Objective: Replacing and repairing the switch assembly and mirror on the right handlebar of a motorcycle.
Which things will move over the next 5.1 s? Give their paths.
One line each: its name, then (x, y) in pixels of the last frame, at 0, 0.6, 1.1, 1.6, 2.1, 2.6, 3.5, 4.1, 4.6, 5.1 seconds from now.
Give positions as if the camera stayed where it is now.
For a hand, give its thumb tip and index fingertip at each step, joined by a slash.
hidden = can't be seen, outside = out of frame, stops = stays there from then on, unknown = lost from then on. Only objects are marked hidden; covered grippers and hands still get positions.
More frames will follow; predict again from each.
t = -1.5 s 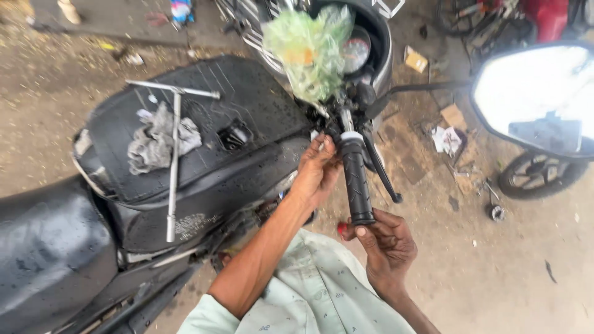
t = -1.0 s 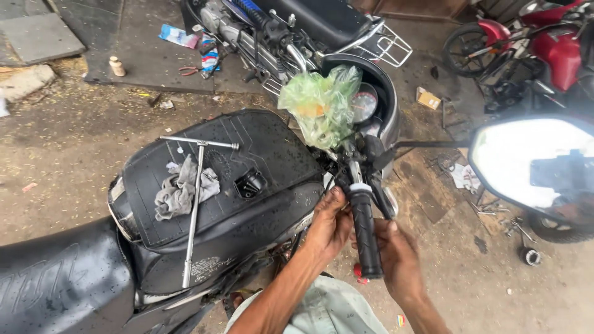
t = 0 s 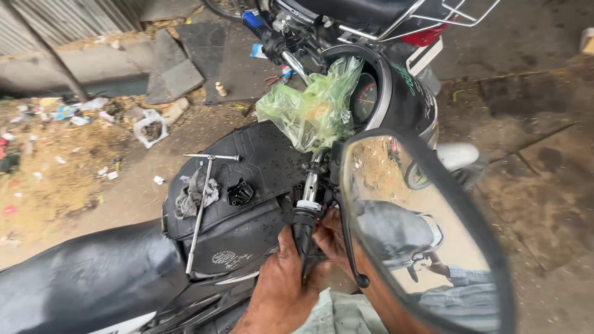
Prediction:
black rubber throttle grip: (303, 237) (301, 245) (274, 259) (273, 266) (238, 278) (241, 283) (220, 313) outside (240, 289) (234, 267)
black switch housing with cable: (320, 210) (313, 212) (298, 219) (309, 220) (293, 221) (290, 229) (246, 287) (263, 263) (282, 236) (294, 213)
left hand: (323, 261)/(289, 237) (315, 260)/(287, 231) (288, 268)/(262, 244) (285, 268)/(258, 247) (260, 282)/(224, 265) (269, 290)/(236, 276) (246, 267)/(245, 256) (236, 306)/(213, 295) (258, 292)/(231, 271) (258, 273)/(219, 250)
right hand: (326, 216)/(325, 212) (320, 214)/(317, 206) (307, 239)/(311, 227) (316, 236)/(320, 226) (301, 239)/(310, 231) (301, 245)/(302, 230) (273, 275)/(273, 265) unknown

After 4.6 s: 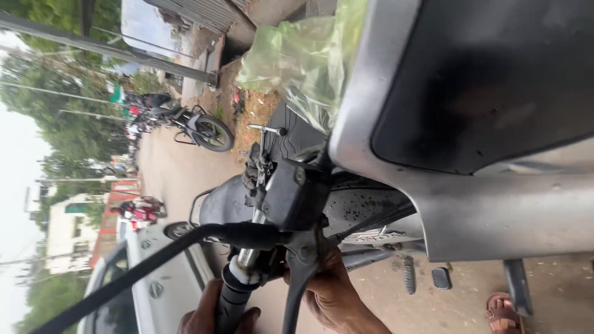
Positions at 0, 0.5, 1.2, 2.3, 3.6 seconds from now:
black rubber throttle grip: (233, 302) (218, 284) (229, 285) (263, 283) hidden
black switch housing with cable: (273, 263) (265, 251) (274, 250) hidden hidden
motorcycle handlebar with mirror and brake lever: (261, 215) (261, 215) (261, 215) (258, 234) (350, 106)
left hand: (254, 309)/(233, 278) (248, 294)/(214, 260) (249, 286)/(216, 265) (267, 276)/(289, 221) (276, 168)/(363, 134)
right hand: (293, 278)/(300, 256) (291, 271)/(292, 264) (304, 270)/(306, 260) (287, 273)/(319, 243) outside/(321, 17)

